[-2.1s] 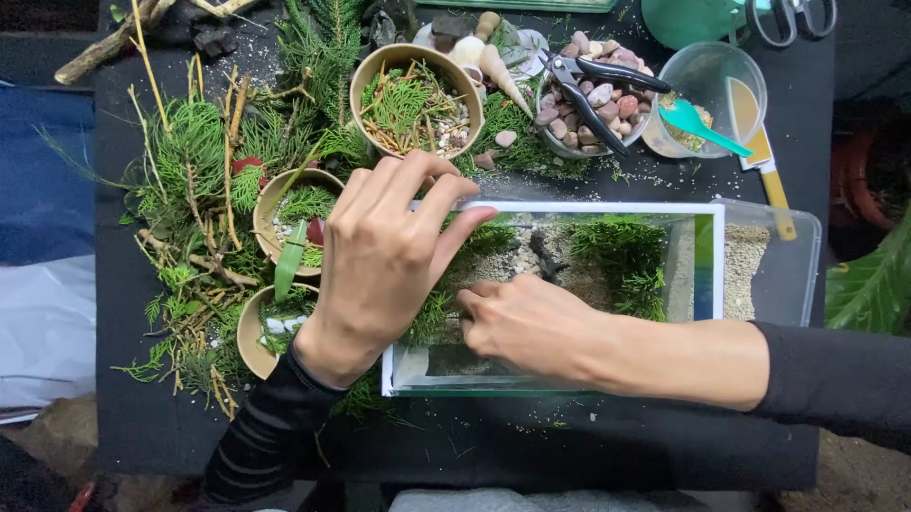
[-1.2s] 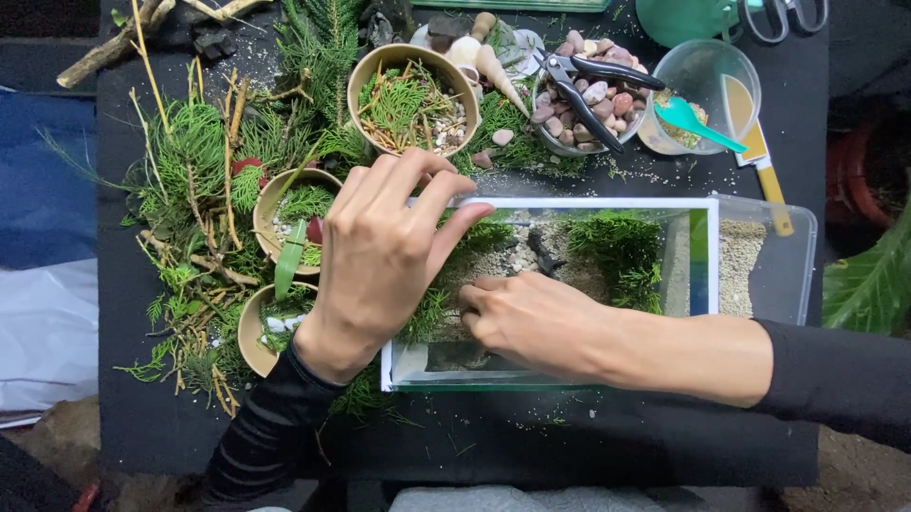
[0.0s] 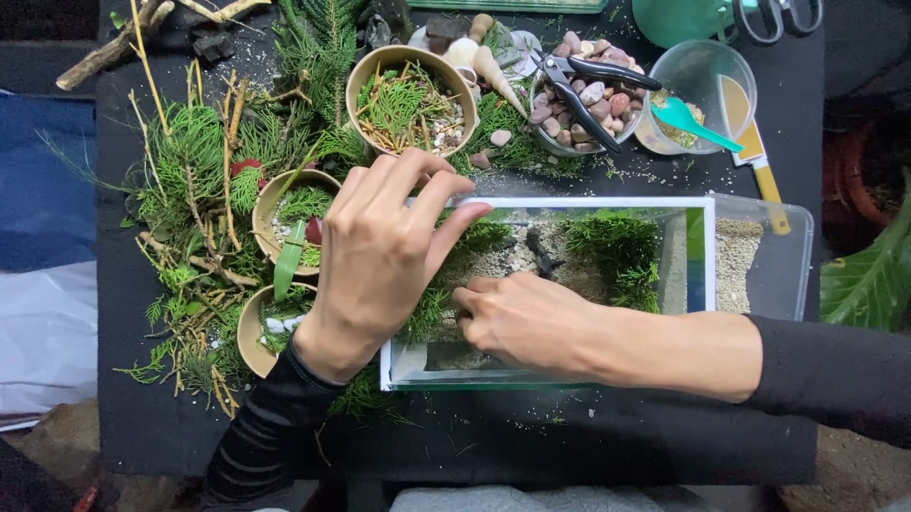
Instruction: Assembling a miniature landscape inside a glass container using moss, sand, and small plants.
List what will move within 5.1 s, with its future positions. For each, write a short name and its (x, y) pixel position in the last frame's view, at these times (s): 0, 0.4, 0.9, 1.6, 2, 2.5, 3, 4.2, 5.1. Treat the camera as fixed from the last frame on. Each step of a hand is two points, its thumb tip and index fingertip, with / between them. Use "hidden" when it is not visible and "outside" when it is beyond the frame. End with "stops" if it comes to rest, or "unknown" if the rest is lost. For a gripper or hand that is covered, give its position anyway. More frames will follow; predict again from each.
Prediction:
metal tweezers: hidden hidden hidden (661, 300) (663, 285) (673, 287) (677, 282) (673, 283) (666, 261)
left hand: (490, 206)/(462, 188) (488, 207)/(460, 189) (487, 205)/(461, 190) (485, 206)/(460, 188) (490, 204)/(453, 183) (425, 187)/(380, 175) (273, 319)/(260, 294) (252, 342)/(235, 339) (267, 263)/(280, 227)
right hand: (489, 322)/(490, 318) (483, 323)/(490, 317) (522, 327)/(517, 323) (654, 317)/(659, 287) (671, 303)/(669, 280) (677, 300)/(679, 277) (675, 294)/(682, 272) (672, 296)/(680, 272) (661, 283)/(672, 249)

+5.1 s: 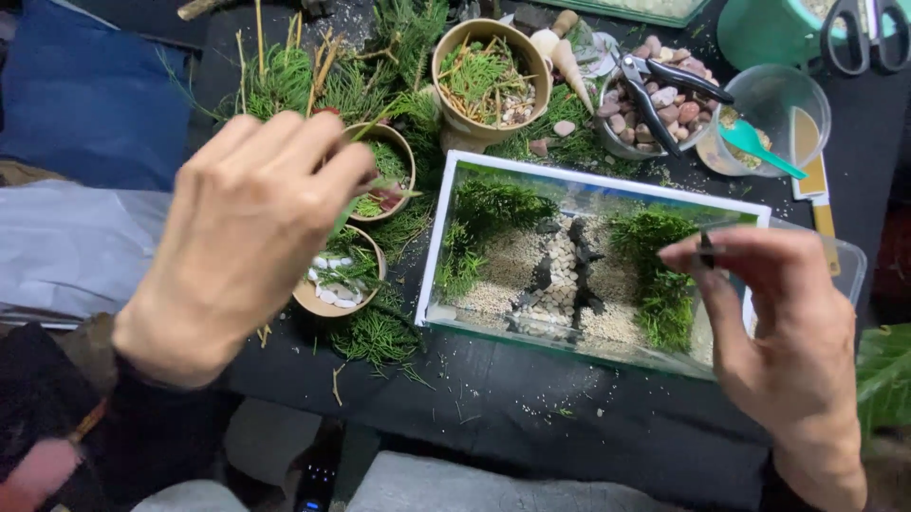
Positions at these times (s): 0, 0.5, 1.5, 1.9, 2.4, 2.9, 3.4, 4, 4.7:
metal tweezers: (706, 252) (609, 192) (641, 100) (636, 94) (657, 110) (627, 101) (620, 127) (586, 136) (617, 121)
small green sprig: (387, 192) (445, 172) (570, 129) (565, 128) (563, 129) (563, 125) (570, 130) (556, 130) (558, 108)
left hand: (335, 185)/(354, 153) (542, 172)/(513, 181) (552, 105)/(528, 122) (538, 102)/(530, 116) (532, 110)/(517, 121) (531, 112)/(524, 116) (534, 114)/(523, 118) (535, 114)/(519, 119) (555, 133)/(546, 81)
right hand: (697, 273)/(714, 239) (573, 220)/(576, 194) (591, 132)/(598, 115) (571, 127)/(590, 110) (617, 118)/(611, 93) (568, 130)/(573, 106) (570, 143)/(573, 115) (582, 140)/(576, 131) (582, 116)/(570, 92)

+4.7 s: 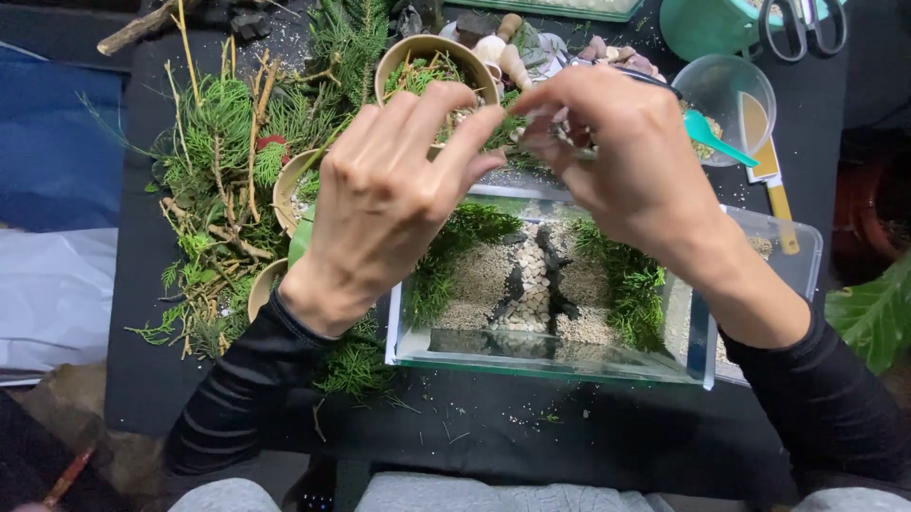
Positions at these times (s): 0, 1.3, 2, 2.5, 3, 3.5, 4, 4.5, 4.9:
rectangular glass tank with white rim: (552, 284) (552, 284) (552, 284) (552, 284) (557, 282) (553, 290) (562, 299) stops
metal tweezers: (569, 135) (605, 171) (612, 158) (609, 125) (746, 272) (697, 236) (674, 201) (661, 180) (634, 220)
small green sprig: (508, 128) (530, 192) (541, 176) (530, 167) (522, 183) (514, 198) (558, 222) (566, 225) (570, 222)
left hand: (508, 154)/(491, 104) (511, 178)/(490, 174) (528, 196)/(510, 175) (504, 168)/(483, 175) (503, 175)/(489, 172) (492, 216)/(458, 214) (527, 226)/(487, 241) (536, 218)/(498, 247) (541, 220)/(521, 222)
right hand: (534, 132)/(519, 110) (529, 207)/(527, 187) (535, 181)/(538, 179) (591, 176)/(594, 116) (680, 297)/(745, 239) (685, 257)/(688, 216) (672, 218)/(660, 170) (655, 203)/(644, 167) (710, 254)/(680, 163)

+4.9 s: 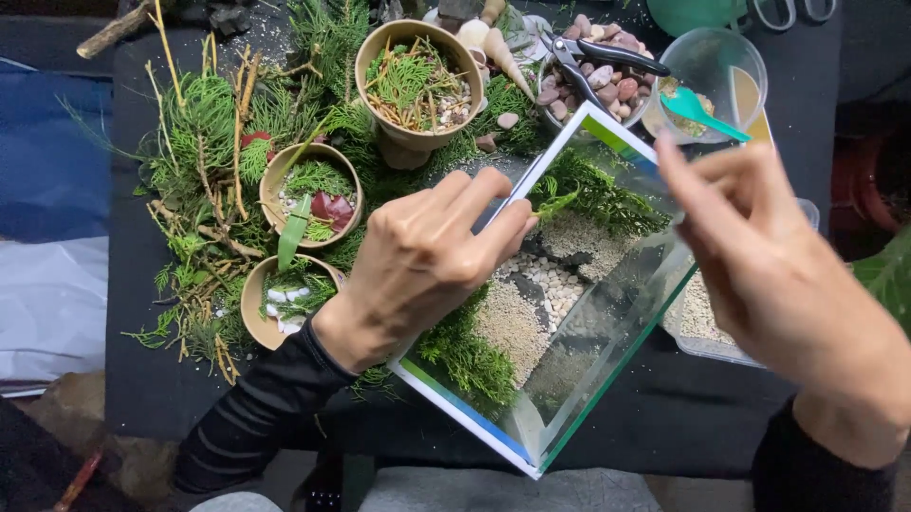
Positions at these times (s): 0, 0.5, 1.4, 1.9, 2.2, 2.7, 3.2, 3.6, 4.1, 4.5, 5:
metal tweezers: (622, 200) (587, 256) (575, 245) (638, 237) hidden hidden hidden hidden hidden hidden hidden
small green sprig: (555, 205) (559, 219) (559, 219) (596, 217) (582, 232) (560, 244) hidden hidden hidden hidden hidden
left hand: (525, 204)/(506, 207) (529, 207)/(517, 206) (529, 209)/(510, 209) (543, 230)/(522, 214) (539, 295)/(534, 293) (509, 301)/(536, 255) (497, 300)/(503, 273) (531, 310)/(497, 270) (537, 310)/(486, 271) (531, 308)/(492, 270) (518, 309)/(485, 284)
right hand: (700, 232)/(664, 139) (609, 283)/(592, 249) (590, 270)/(581, 233) (653, 257)/(638, 222) (649, 261)/(630, 244) (630, 248)/(641, 276) (624, 236)/(618, 254) (603, 233)/(599, 247) (591, 229)/(603, 249) (592, 231)/(598, 248) (588, 225)/(595, 250)

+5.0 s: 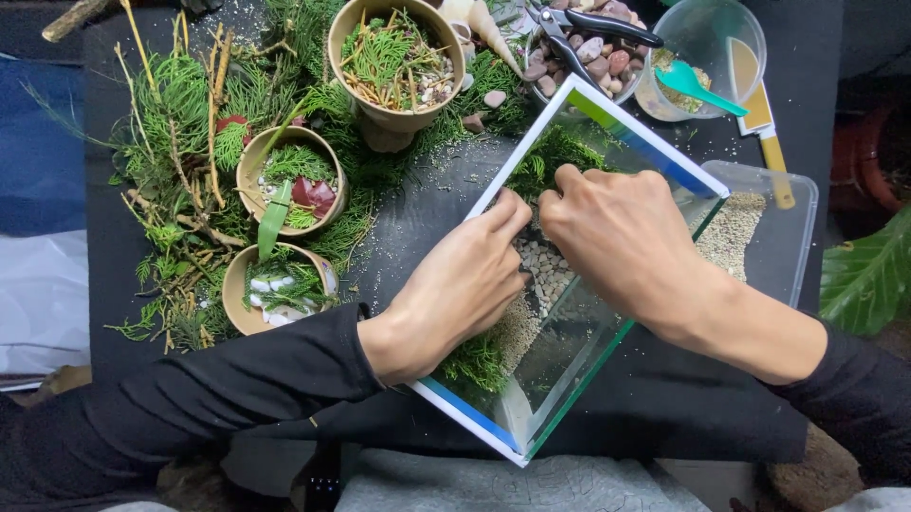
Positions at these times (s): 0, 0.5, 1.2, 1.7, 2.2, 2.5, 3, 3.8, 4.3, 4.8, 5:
left hand: (506, 292)/(473, 267) (485, 273)/(466, 286) (532, 303)/(466, 261) (533, 300)/(467, 264) (531, 297)/(480, 250) (529, 296)/(467, 253) (531, 296)/(490, 243) (557, 304)/(514, 237) (548, 296)/(469, 257) (573, 285)/(510, 234) (566, 272)/(519, 189)
right hand: (578, 204)/(585, 229) (574, 207)/(580, 230) (572, 212)/(577, 227) (564, 210)/(576, 228) (571, 213)/(575, 228) (581, 221)/(577, 229) (598, 231)/(592, 241) (634, 207)/(614, 215) (650, 203)/(636, 216) (672, 210)/(637, 209) (682, 216)/(666, 232)

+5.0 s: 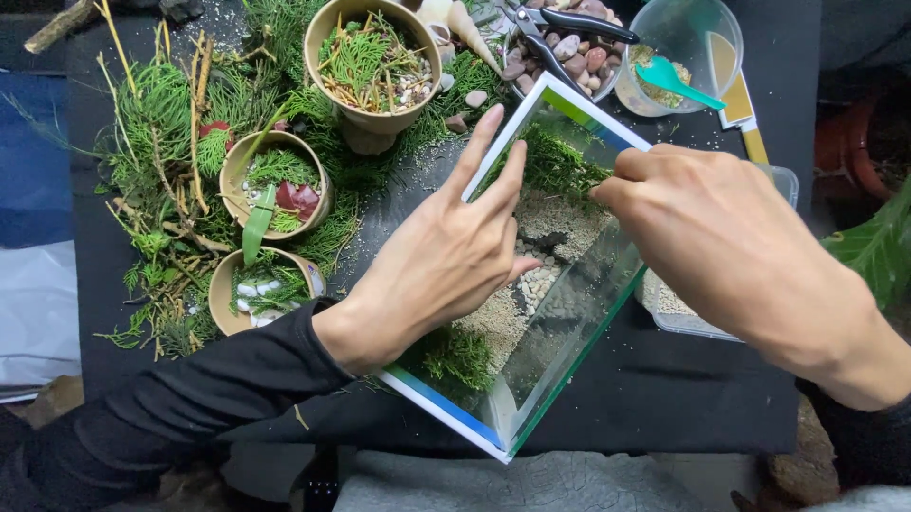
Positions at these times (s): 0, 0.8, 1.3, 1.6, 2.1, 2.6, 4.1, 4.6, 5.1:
rectangular glass tank with white rim: (528, 266) (528, 266) (529, 260) (526, 262) (502, 256) (499, 254) stops
metal tweezers: hidden (718, 116) (627, 126) (622, 142) (643, 234) outside outside (548, 174) (520, 186)
small grey snail shell: (446, 81) (446, 81) (446, 81) (446, 81) (446, 81) (446, 81) hidden (504, 202) (475, 222)
left hand: (542, 267)/(494, 186) (492, 223)/(477, 172) (452, 278)/(379, 283) (435, 258)/(381, 284) (432, 191)/(374, 199) (433, 179)/(379, 195) (427, 181)/(381, 189) (478, 233)/(447, 169) (482, 237)/(471, 187)
right hand: (655, 208)/(640, 225) (721, 117)/(710, 73) (594, 125)/(638, 147) (605, 130)/(646, 142) (641, 231)/(683, 245) (587, 12)/(636, 25) outside/(553, 19) (509, 217)/(510, 213) (488, 239)/(495, 211)

